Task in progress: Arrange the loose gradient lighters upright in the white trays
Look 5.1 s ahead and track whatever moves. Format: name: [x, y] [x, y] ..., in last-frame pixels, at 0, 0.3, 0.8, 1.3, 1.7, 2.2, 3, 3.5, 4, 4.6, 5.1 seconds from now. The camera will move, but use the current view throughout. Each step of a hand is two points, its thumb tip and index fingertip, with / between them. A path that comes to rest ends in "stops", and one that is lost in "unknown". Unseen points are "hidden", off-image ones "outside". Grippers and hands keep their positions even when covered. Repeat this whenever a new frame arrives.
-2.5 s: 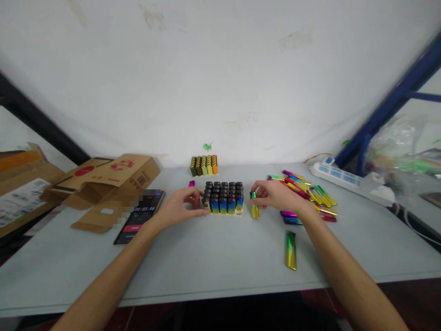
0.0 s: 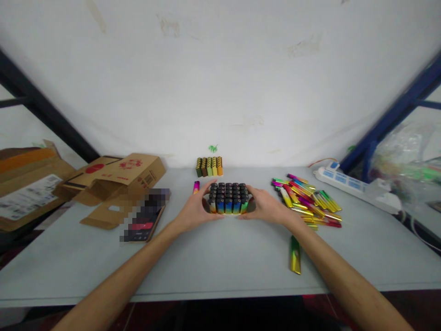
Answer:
tray full of blue gradient lighters: [228, 200] [228, 195] [238, 178] [238, 180] stops
white slotted tray: hidden [229, 208] [229, 208] [229, 208] [229, 208] [232, 209] [237, 210] [239, 209] [242, 209] [243, 209] [247, 215]
green-gold gradient lighter: [244, 205] [244, 200] [252, 184] [250, 185] stops
green-gold gradient lighter: [296, 255] [296, 255] [296, 255] [296, 255] [296, 255] [294, 254] [267, 205] [271, 185] [270, 186] [268, 186] [241, 199]
left hand: [224, 217]/[216, 180] [225, 213]/[216, 176] [233, 193]/[226, 163] [233, 194]/[229, 172] [229, 195]/[225, 173] [221, 224]/[220, 207] [226, 225]/[227, 203] [226, 224]/[227, 204] [227, 224]/[227, 204] [229, 225]/[223, 205] [239, 231]/[227, 211]
right hand: [239, 219]/[236, 191] [239, 214]/[235, 185] [245, 195]/[244, 170] [244, 195]/[243, 173] [253, 198]/[253, 175] [287, 231]/[303, 237] [259, 203]/[261, 201] [265, 180]/[266, 192] unknown

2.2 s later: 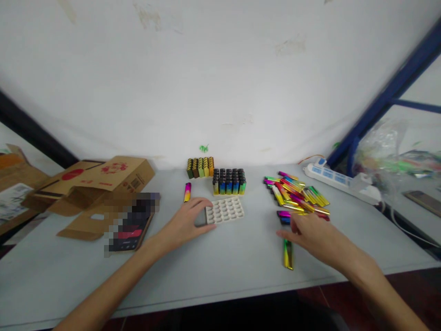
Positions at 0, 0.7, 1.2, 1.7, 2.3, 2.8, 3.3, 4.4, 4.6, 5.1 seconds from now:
white slotted tray: [225, 211] [229, 212] [231, 211] [234, 211] [235, 211] [240, 216] [238, 218] [235, 213] stops
green-gold gradient lighter: [287, 251] [259, 205] [263, 184] [262, 185] [261, 186] [233, 200] [227, 201] [221, 198] stops
black-gold gradient lighter: hidden hidden hidden hidden hidden [271, 194] [271, 194] [273, 190] [269, 189] [258, 191]
left hand: [214, 226]/[214, 208] [220, 226]/[220, 205] [220, 226]/[220, 205] [220, 225]/[220, 206] [223, 226]/[216, 206] [233, 232]/[220, 212] [233, 232]/[220, 213] [226, 226]/[213, 211] stops
right hand: [280, 229]/[295, 233] [251, 203]/[254, 201] [258, 180]/[259, 191] unknown

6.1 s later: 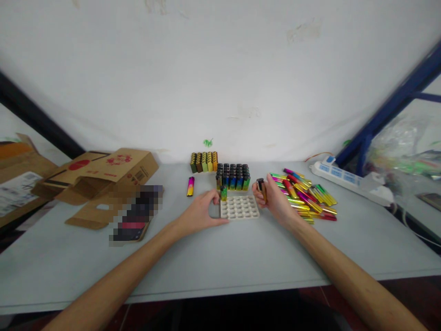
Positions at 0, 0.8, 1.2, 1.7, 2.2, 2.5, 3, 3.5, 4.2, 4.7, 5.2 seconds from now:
black-gold gradient lighter: [263, 189] [230, 198] [227, 199] stops
red-gold gradient lighter: [291, 188] [291, 188] [291, 188] [291, 188] [291, 183] [282, 178] [268, 179] [272, 186] [265, 185] [247, 196] [232, 200]
right hand: [261, 176]/[255, 192] [236, 200]/[236, 193] [233, 199]/[235, 192] [241, 195]/[243, 191] [286, 185]/[287, 180] [276, 182]/[277, 178] [264, 177]/[263, 188] [269, 177]/[272, 193] [269, 171]/[257, 186] [246, 191]/[242, 186] [234, 202]/[232, 196]

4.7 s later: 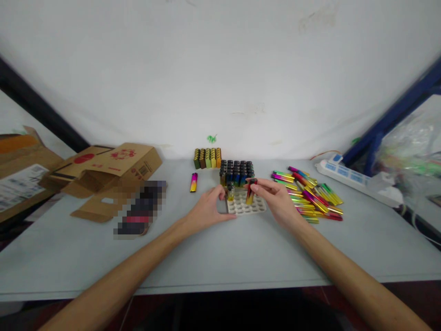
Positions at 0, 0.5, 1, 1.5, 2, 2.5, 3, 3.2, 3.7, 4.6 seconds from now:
red-gold gradient lighter: [251, 193] [235, 197] [234, 198] [230, 197] stops
magenta-gold gradient lighter: [291, 192] [291, 192] [291, 192] [290, 190] [289, 189] [274, 178] [271, 188] [276, 186] [263, 182] [236, 202]
right hand: [251, 188]/[246, 183] [237, 199]/[235, 193] [234, 202]/[233, 197] [257, 192]/[256, 191] [285, 192]/[282, 190] [270, 180]/[269, 177] [258, 184]/[271, 197] [264, 181]/[273, 194] [258, 183]/[253, 180] [236, 207]/[238, 202]

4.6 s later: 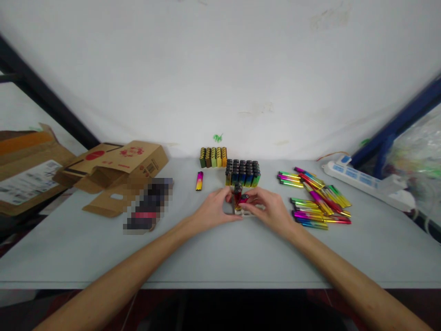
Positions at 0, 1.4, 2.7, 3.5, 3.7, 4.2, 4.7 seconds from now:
green-gold gradient lighter: [292, 183] [287, 185] [286, 182] [281, 184] [283, 186] [278, 184] [256, 202]
right hand: [241, 206]/[244, 201] [285, 186]/[283, 183] [283, 172]/[285, 189] [280, 172]/[278, 191] [280, 177]/[282, 192] [276, 175]/[274, 190] [253, 200]/[249, 199]

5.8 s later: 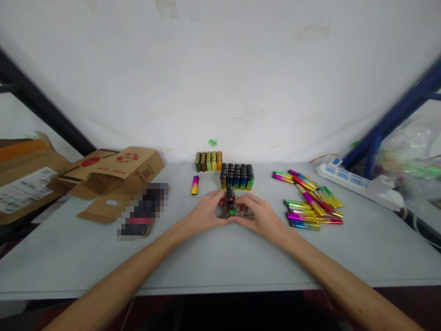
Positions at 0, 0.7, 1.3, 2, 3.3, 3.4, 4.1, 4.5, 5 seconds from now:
green-gold gradient lighter: [283, 174] [275, 179] [269, 192] [267, 182] [263, 190] [261, 190] [239, 198] stops
magenta-gold gradient lighter: [282, 177] [272, 184] [264, 196] [264, 196] [264, 196] [264, 196] [264, 196] [264, 196] [265, 192]
right hand: [231, 218]/[235, 210] [272, 183]/[272, 183] [262, 195]/[264, 189] [264, 182]/[262, 184] [263, 180]/[257, 194] [261, 181]/[252, 191] [239, 202]/[237, 195] [251, 192]/[245, 189] [259, 193]/[258, 193]

